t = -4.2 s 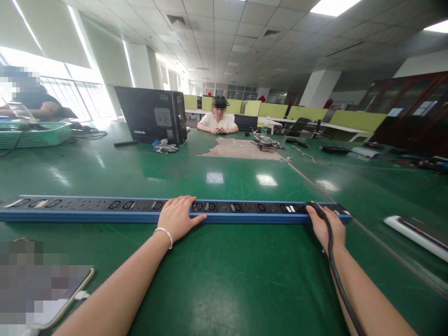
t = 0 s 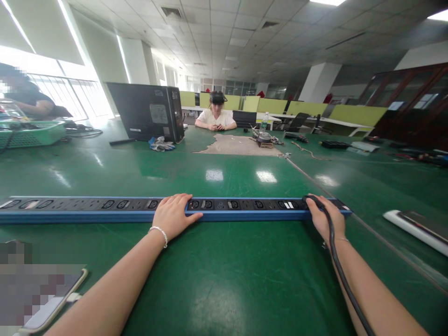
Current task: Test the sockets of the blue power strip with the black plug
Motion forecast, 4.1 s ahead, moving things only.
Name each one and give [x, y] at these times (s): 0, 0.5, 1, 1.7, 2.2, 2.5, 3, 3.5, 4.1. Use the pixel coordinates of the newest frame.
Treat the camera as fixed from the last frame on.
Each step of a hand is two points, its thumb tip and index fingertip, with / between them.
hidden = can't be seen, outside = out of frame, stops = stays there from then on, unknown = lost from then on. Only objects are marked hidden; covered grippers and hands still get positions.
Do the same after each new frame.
black plug with thick cable: [311, 200] [313, 203] [313, 203] [297, 199] [277, 201] stops
right hand: [308, 200]/[308, 197] [309, 204]/[309, 199] [308, 204]/[310, 199] [302, 198]/[301, 192] [279, 200]/[277, 195] [275, 200]/[273, 196] [275, 201]/[272, 199] [272, 206]/[274, 199] [272, 204]/[274, 199]

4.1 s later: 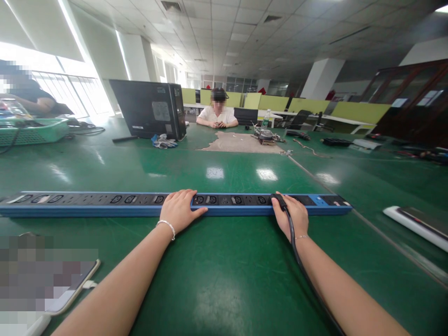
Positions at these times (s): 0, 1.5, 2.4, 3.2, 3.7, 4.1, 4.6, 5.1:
black plug with thick cable: [279, 199] [231, 193] [228, 193] [226, 196] [227, 199] stops
left hand: [205, 207]/[196, 192] [207, 208]/[198, 192] [207, 207]/[198, 192] [207, 207]/[198, 192] [206, 208]/[198, 193] [206, 207]/[197, 192] [226, 211]/[232, 197] [225, 201]/[235, 195]
right hand: [275, 200]/[276, 195] [229, 189]/[229, 188] [227, 193]/[226, 188] [223, 196]/[225, 190] [224, 200]/[226, 190] [228, 205]/[226, 189] [230, 209]/[227, 191] [228, 210]/[228, 192]

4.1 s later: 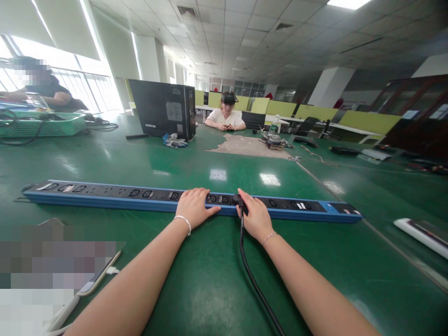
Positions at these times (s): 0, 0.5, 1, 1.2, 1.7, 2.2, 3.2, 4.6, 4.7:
black plug with thick cable: [239, 201] [241, 203] [240, 202] [240, 202] [240, 202] [215, 180] [197, 192] [199, 199] [194, 192]
left hand: [218, 206]/[210, 192] [238, 212]/[244, 198] [237, 202]/[247, 197] [238, 203]/[246, 196] [236, 204]/[245, 198] [216, 181]/[217, 173] [200, 195]/[202, 187] [201, 200]/[206, 192] [195, 194]/[198, 185]

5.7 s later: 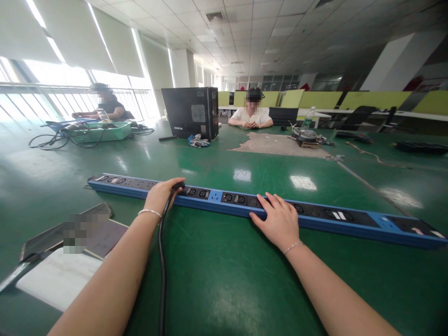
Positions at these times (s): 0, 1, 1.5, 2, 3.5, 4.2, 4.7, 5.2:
black plug with thick cable: [179, 187] [178, 189] [178, 190] [179, 188] [179, 188] [196, 185] [212, 192] [214, 196]
left hand: [181, 188]/[184, 180] [171, 189]/[184, 184] [181, 188]/[186, 180] [181, 189]/[182, 179] [184, 185]/[179, 186] [200, 179]/[200, 179] [217, 188]/[213, 197] [221, 192]/[215, 197]

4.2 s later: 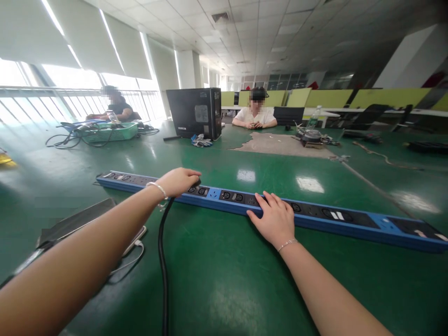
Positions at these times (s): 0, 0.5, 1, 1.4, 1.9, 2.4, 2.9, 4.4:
black plug with thick cable: [195, 182] [211, 189] [213, 193] [214, 192] [213, 190] [212, 190] [212, 177] hidden
left hand: [198, 176]/[200, 176] [216, 186]/[212, 195] [219, 189]/[214, 194] [219, 190]/[215, 195] [218, 189]/[219, 188] [217, 188]/[218, 189] [213, 175]/[213, 175] unknown

